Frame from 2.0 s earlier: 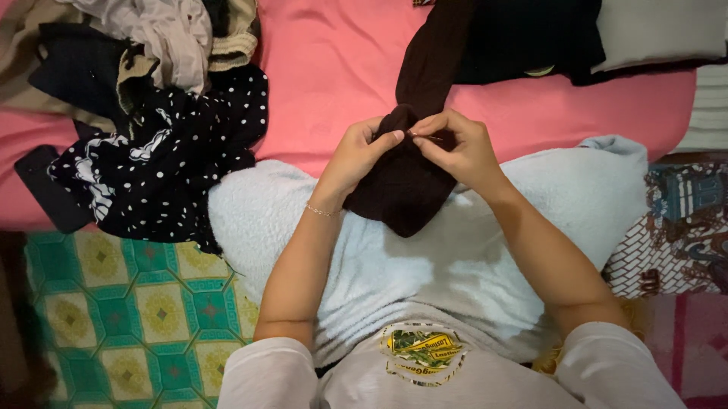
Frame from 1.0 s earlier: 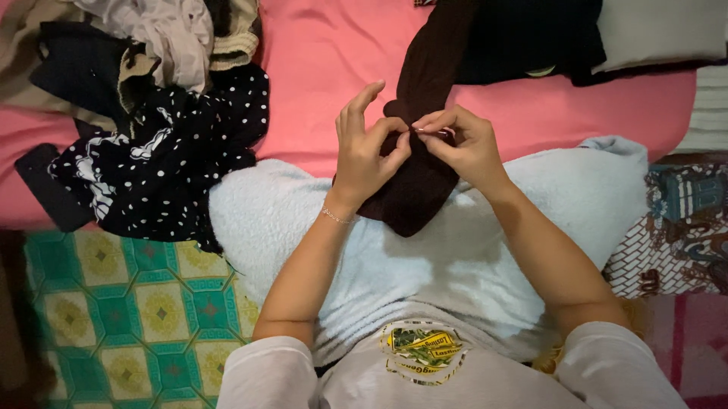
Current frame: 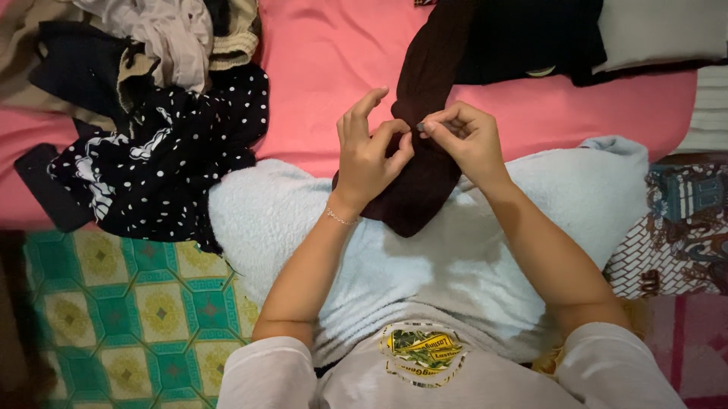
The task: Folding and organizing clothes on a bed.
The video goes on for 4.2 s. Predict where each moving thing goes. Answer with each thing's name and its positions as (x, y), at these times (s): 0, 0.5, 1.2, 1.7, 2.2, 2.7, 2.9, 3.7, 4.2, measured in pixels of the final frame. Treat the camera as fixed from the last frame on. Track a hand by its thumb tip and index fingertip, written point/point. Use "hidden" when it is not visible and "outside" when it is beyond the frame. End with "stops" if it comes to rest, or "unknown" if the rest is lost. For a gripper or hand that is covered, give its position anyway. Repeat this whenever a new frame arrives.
left hand: (407, 138)/(403, 128) (410, 132)/(405, 126) (409, 136)/(403, 133) (400, 125)/(416, 127) (400, 129)/(401, 125) (410, 134)/(407, 125) (410, 135)/(406, 125) (409, 138)/(405, 122) (399, 136)/(399, 129)
right hand: (430, 125)/(430, 124) (426, 127)/(425, 125) (423, 128)/(421, 128) (423, 129)/(419, 133) (429, 124)/(426, 124) (429, 125)/(429, 123) (426, 127)/(426, 125) (418, 136)/(423, 136) (426, 131)/(432, 133)

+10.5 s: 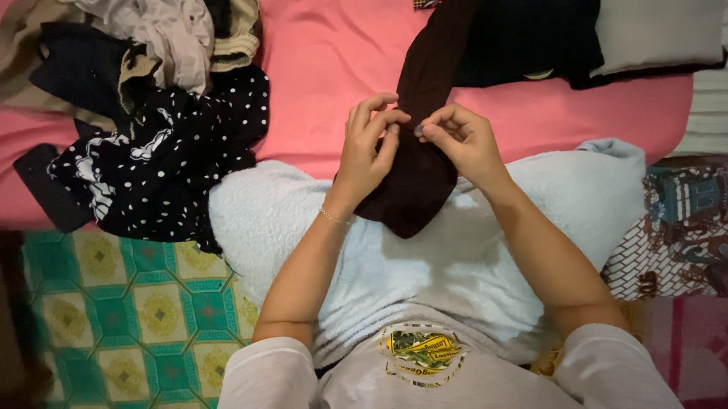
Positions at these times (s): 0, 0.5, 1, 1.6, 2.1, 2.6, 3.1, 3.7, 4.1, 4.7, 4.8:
left hand: (400, 133)/(405, 120) (396, 131)/(394, 123) (394, 139)/(394, 132) (405, 143)/(402, 137) (400, 147)/(396, 147) (387, 134)/(387, 142) (417, 146)/(408, 131) (398, 125)/(402, 121) (405, 134)/(403, 126) stops
right hand: (428, 128)/(427, 125) (429, 126)/(426, 126) (430, 129)/(430, 126) (424, 137)/(423, 130) (417, 143)/(413, 138) (425, 133)/(421, 133) (431, 124)/(430, 123) (427, 129)/(422, 122) (428, 129)/(426, 126) stops

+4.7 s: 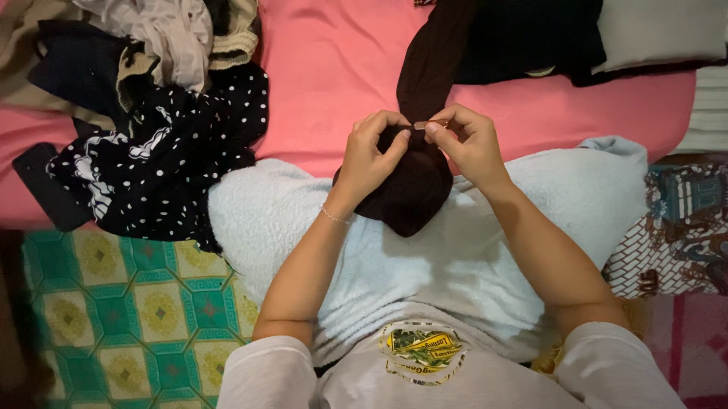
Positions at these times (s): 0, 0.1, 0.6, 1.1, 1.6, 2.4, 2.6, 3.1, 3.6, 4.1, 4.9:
dark brown garment: (413, 164) (413, 164) (408, 159) (405, 156) (403, 143) (418, 136) (411, 132) (407, 135) (417, 136) (422, 135) (407, 149)
left hand: (407, 134)/(404, 127) (407, 133)/(405, 128) (384, 113)/(387, 104) (368, 124)/(353, 123) (339, 92)/(343, 97) (395, 125)/(394, 109) (403, 147)/(393, 117) (361, 91)/(374, 98) (382, 107)/(374, 97) (394, 130)/(388, 129) (398, 135)/(394, 123)
right hand: (431, 127)/(429, 128) (431, 127)/(428, 128) (443, 109)/(425, 116) (422, 126)/(427, 119) (450, 103)/(444, 101) (449, 103)/(460, 78) (418, 125)/(442, 101) (435, 111)/(427, 112) (469, 83)/(459, 91) (492, 70)/(476, 67) (424, 126)/(423, 120)

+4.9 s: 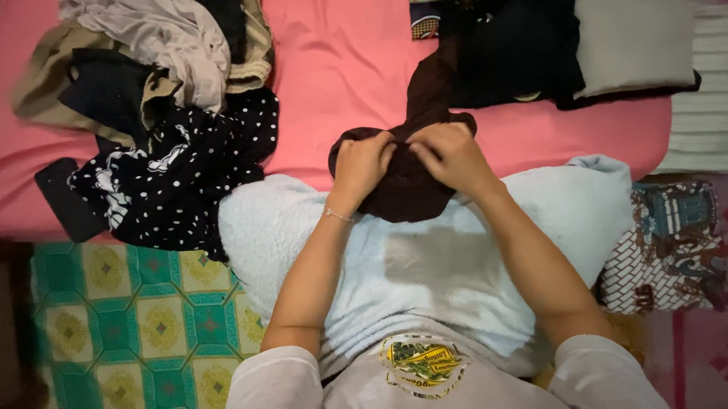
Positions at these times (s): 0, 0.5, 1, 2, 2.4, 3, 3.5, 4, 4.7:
dark brown garment: (404, 162) (402, 156) (414, 149) (403, 142) (394, 148) (402, 147) (405, 144) (404, 146) (411, 145)
left hand: (396, 150)/(391, 139) (379, 123)/(370, 120) (370, 119)/(368, 117) (361, 108)/(366, 104) (351, 118)/(347, 103) (342, 104)/(344, 105) (354, 112)/(335, 89) (368, 126)/(368, 127) (327, 113)/(320, 102)
right hand: (419, 141)/(418, 135) (409, 154)/(414, 135) (474, 95)/(464, 96) (417, 143)/(422, 143) (417, 148)/(429, 138) (455, 100)/(456, 100) (459, 102)/(463, 91) (429, 128)/(432, 119) (419, 145)/(422, 128)

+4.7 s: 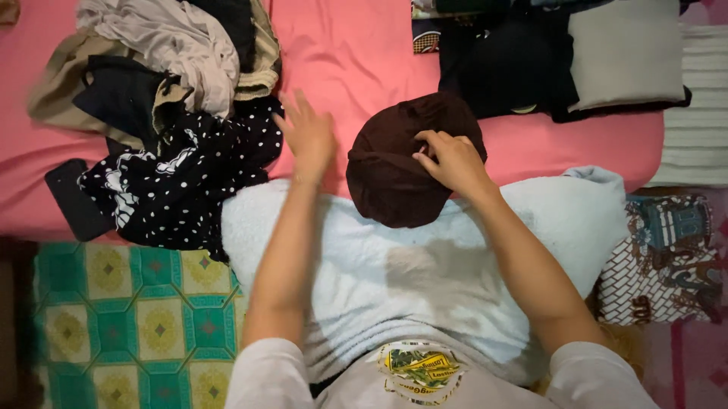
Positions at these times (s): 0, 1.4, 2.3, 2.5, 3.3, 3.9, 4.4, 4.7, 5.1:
black polka-dot garment: (182, 182) (159, 193) (164, 196) stops
left hand: (327, 125)/(320, 114) (236, 126)/(221, 119) (371, 136)/(370, 124) (422, 149)/(428, 140) (395, 171)/(373, 142) (371, 156)/(369, 136) (377, 160)/(360, 150) (378, 156)/(374, 148) (379, 150)/(373, 150)
right hand: (415, 157)/(418, 140) (420, 141)/(427, 131) (441, 113)/(441, 109) (446, 122)/(449, 115) (459, 136)/(470, 122) (443, 151)/(452, 143) (447, 148)/(448, 141) (476, 139)/(475, 139) (469, 145)/(468, 139)

